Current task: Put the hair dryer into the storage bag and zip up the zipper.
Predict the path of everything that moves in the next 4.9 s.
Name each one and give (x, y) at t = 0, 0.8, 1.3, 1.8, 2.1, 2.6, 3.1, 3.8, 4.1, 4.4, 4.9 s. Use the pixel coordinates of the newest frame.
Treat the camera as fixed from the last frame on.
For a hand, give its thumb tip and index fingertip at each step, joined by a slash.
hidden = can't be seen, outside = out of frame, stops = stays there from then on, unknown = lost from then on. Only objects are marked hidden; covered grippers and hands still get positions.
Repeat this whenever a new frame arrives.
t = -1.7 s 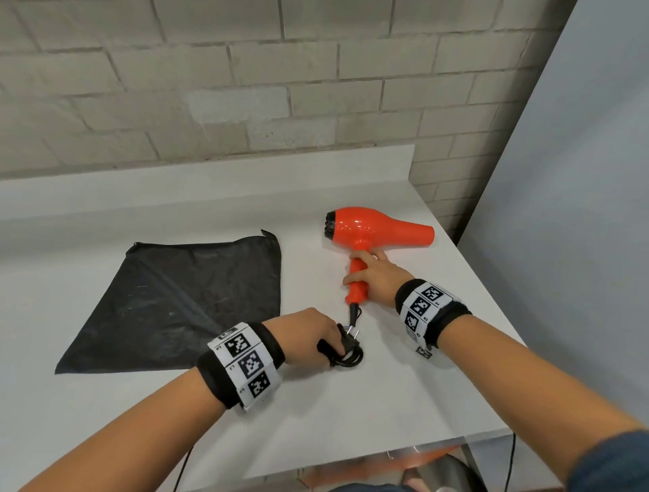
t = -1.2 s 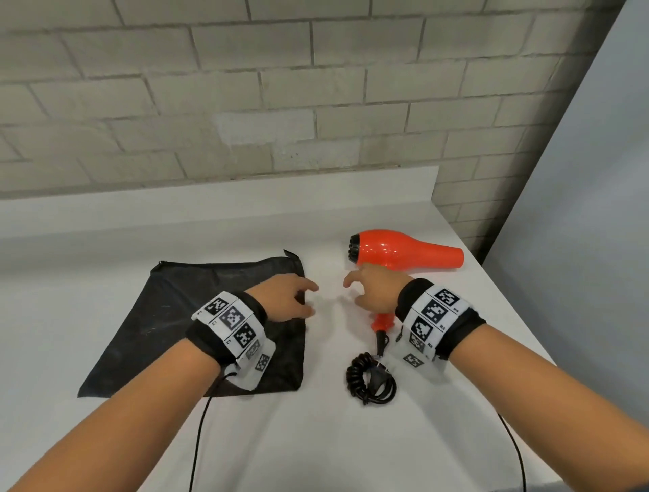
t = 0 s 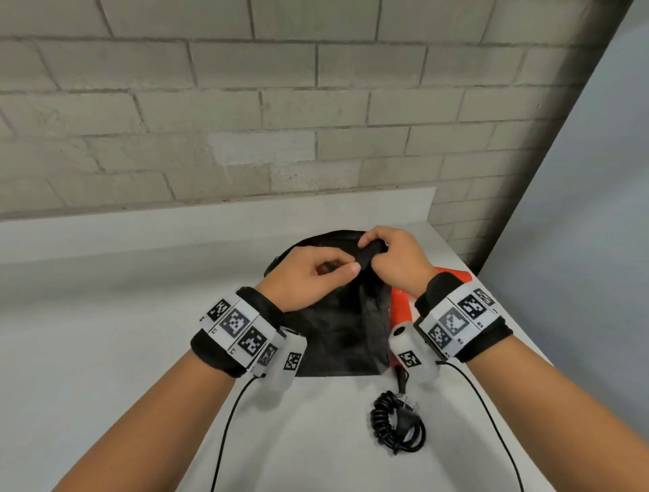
red hair dryer: (401, 299) (401, 299) (401, 299) (401, 299) (401, 299) (406, 283) (443, 278) (500, 207) (439, 217) (366, 259) (360, 261)
coiled black power cord: (398, 423) (398, 423) (398, 423) (398, 423) (398, 423) (398, 423) (399, 408) (356, 326) (371, 337) hidden hidden
black zippered storage bag: (335, 314) (337, 305) (325, 307) (323, 333) (315, 333) (304, 313) (314, 317) (358, 359) (353, 345) (350, 336) (356, 325)
left hand: (357, 264)/(359, 269) (306, 268)/(314, 245) (287, 320)/(271, 282) (266, 355)/(276, 299) (263, 348)/(268, 296) (257, 305)/(255, 271) (270, 323)/(269, 270) (296, 337)/(327, 295) (306, 310)/(318, 268) (288, 278)/(326, 245) (295, 232)/(303, 230)
right hand: (379, 257)/(358, 246) (383, 283)/(383, 271) (382, 287)/(364, 286) (387, 320)/(382, 304) (367, 337)/(362, 311) (381, 330)/(382, 304) (403, 321)/(410, 305) (403, 255)/(424, 234) (389, 290)/(390, 275) (381, 319)/(366, 312) (390, 318)/(365, 314)

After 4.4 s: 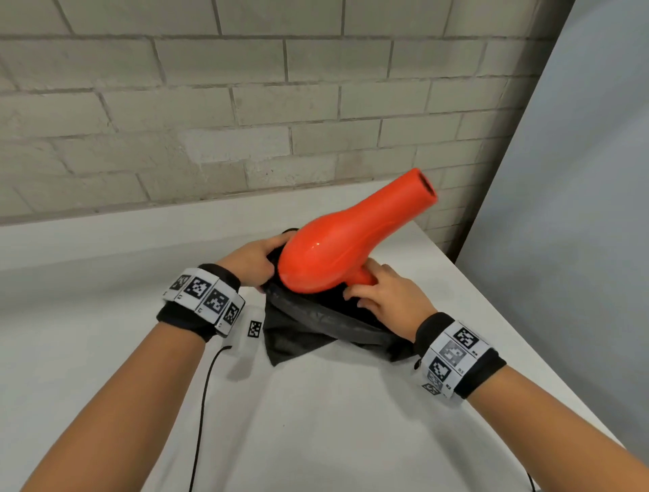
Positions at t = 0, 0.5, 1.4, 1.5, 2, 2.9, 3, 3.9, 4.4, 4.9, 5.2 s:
red hair dryer: (340, 246) (335, 247) (374, 293) hidden hidden hidden hidden hidden hidden hidden hidden
black zippered storage bag: (324, 317) (328, 306) (368, 274) (370, 275) (337, 269) (346, 280) (345, 279) (350, 276) (315, 288) (312, 294) (308, 294)
left hand: (267, 270)/(303, 236) (271, 224)/(279, 222) (367, 244)/(362, 188) (361, 248)/(356, 190) (294, 223)/(283, 190) (295, 227)/(267, 206) (288, 218)/(267, 208) (282, 211)/(276, 218) (299, 224)/(291, 224) (296, 238)/(293, 233) (302, 231)/(294, 229)
right hand: (359, 304)/(344, 298) (368, 303)/(344, 301) (371, 308)/(355, 290) (365, 312)/(352, 284) (412, 267)/(422, 274) (443, 243)/(445, 211) (447, 241)/(451, 214) (459, 234)/(437, 218) (283, 217)/(277, 196) (285, 205)/(292, 207) (299, 202)/(299, 213)

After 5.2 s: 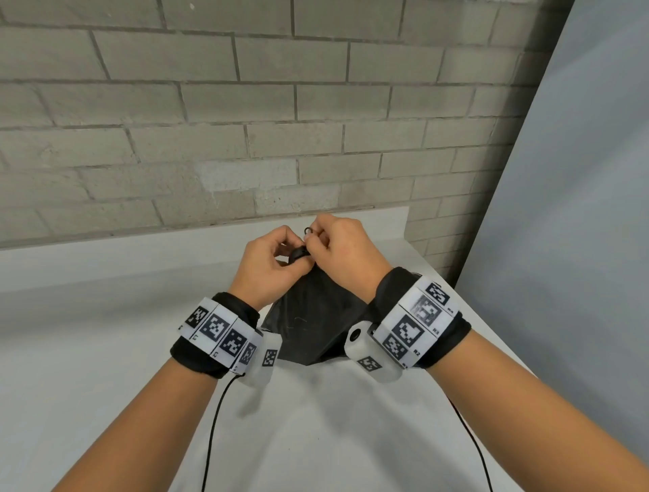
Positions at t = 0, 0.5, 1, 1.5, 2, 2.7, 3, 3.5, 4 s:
black zippered storage bag: (316, 314) (327, 304) (340, 306) (353, 299) (355, 304) (380, 280) (380, 277) (372, 264) (368, 273)
left hand: (311, 255)/(304, 253) (287, 244)/(287, 250) (278, 243)/(278, 250) (260, 238)/(265, 240) (280, 279)/(285, 264) (303, 254)/(309, 247) (309, 246)/(322, 247) (322, 243)/(318, 231) (317, 255)/(311, 251)
right hand: (309, 228)/(309, 238) (360, 246)/(363, 258) (437, 290)/(437, 296) (477, 219)/(473, 223) (451, 257)/(432, 271) (458, 229)/(441, 231) (441, 228)/(425, 229) (416, 229)/(405, 221) (404, 249)/(397, 241)

